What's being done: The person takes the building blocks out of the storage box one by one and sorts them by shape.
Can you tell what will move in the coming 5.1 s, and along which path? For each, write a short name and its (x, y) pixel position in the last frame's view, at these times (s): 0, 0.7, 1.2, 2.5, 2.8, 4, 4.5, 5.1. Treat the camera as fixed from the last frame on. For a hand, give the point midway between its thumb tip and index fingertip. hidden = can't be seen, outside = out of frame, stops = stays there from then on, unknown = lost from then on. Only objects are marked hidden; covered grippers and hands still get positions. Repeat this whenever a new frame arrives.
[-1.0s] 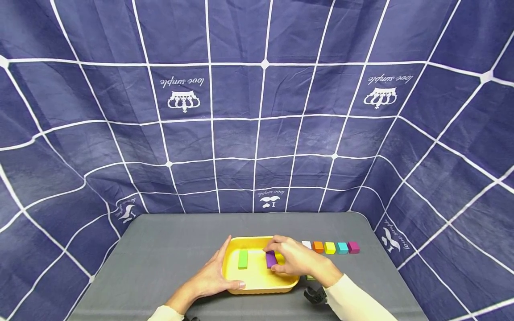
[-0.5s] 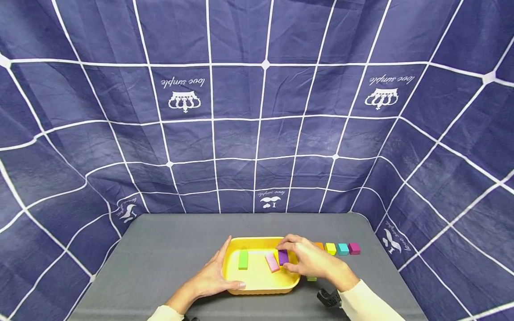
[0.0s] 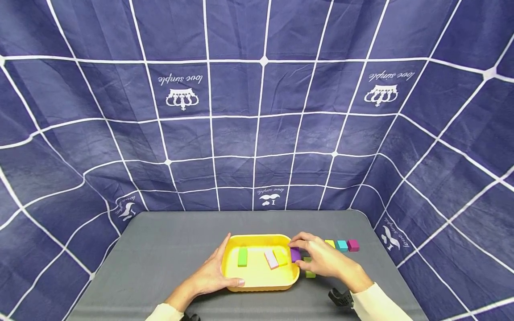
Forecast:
purple rectangular block: (296, 255) (314, 254) (322, 258) (323, 267) (322, 266) hidden (322, 271) hidden
right hand: (291, 258) (310, 257) (317, 261) (318, 272) (319, 270) (299, 258) (278, 254) (263, 264)

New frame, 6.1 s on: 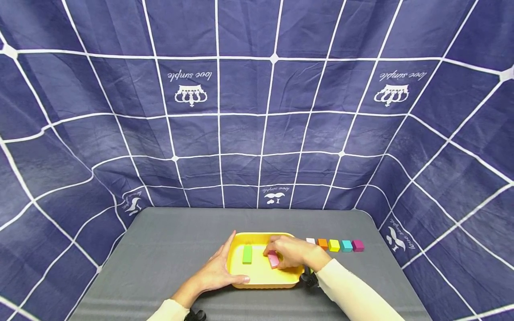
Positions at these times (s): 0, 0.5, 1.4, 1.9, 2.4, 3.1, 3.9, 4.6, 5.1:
pink rectangular block: (273, 259) (273, 258) (273, 255) (276, 255) (279, 256) (288, 254) (297, 252) (309, 251) (320, 252)
right hand: (267, 265) (268, 263) (268, 259) (270, 259) (274, 259) (283, 257) (294, 255) (306, 253) (317, 254)

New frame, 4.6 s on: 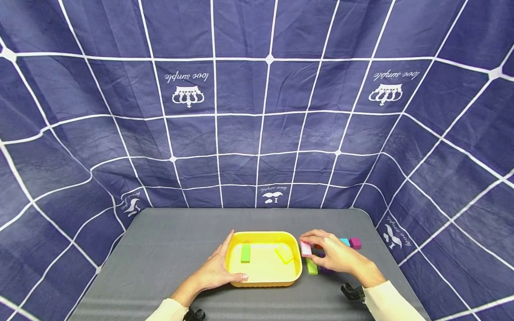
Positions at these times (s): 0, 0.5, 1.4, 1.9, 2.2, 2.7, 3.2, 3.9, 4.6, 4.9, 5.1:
pink rectangular block: (306, 249) (317, 249) (334, 255) (338, 258) stops
right hand: (304, 251) (314, 252) (331, 258) (336, 263) (336, 264) (334, 267) (334, 268) (331, 260) (306, 253) (292, 252) (286, 254)

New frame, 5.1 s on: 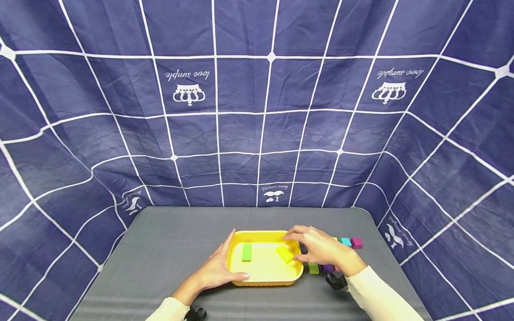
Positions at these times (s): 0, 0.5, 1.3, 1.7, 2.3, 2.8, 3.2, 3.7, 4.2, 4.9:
yellow rectangular block: (284, 253) (283, 254) (276, 256) (275, 256) (276, 253) (285, 251) (293, 251) (302, 254) (314, 254) (334, 258)
right hand: (287, 253) (278, 259) (269, 265) (269, 261) (270, 257) (280, 252) (286, 253) (297, 260) (311, 260) (332, 265)

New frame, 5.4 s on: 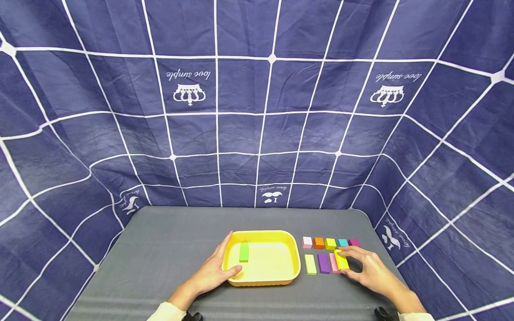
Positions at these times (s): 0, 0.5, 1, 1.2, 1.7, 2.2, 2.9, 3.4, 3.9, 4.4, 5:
right hand: (339, 267) (347, 269) (347, 270) (347, 270) (347, 271) (344, 264) (317, 257) (290, 253) (267, 253) (249, 256) (241, 260)

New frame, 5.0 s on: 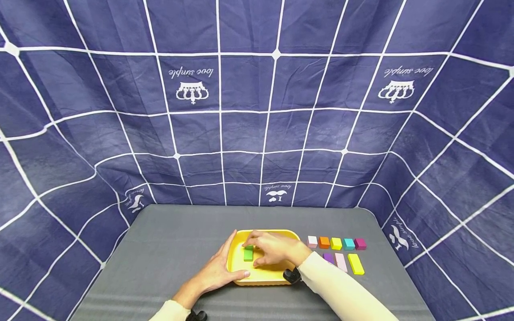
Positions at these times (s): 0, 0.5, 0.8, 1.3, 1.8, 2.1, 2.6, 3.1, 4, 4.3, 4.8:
green rectangular block: (248, 254) (248, 257) (251, 258) (251, 257) (251, 257) (251, 257) (253, 257) (256, 254) (271, 249) (278, 247) (293, 246)
right hand: (245, 260) (244, 264) (245, 266) (246, 263) (246, 263) (247, 263) (248, 262) (250, 259) (266, 253) (274, 250) (290, 248)

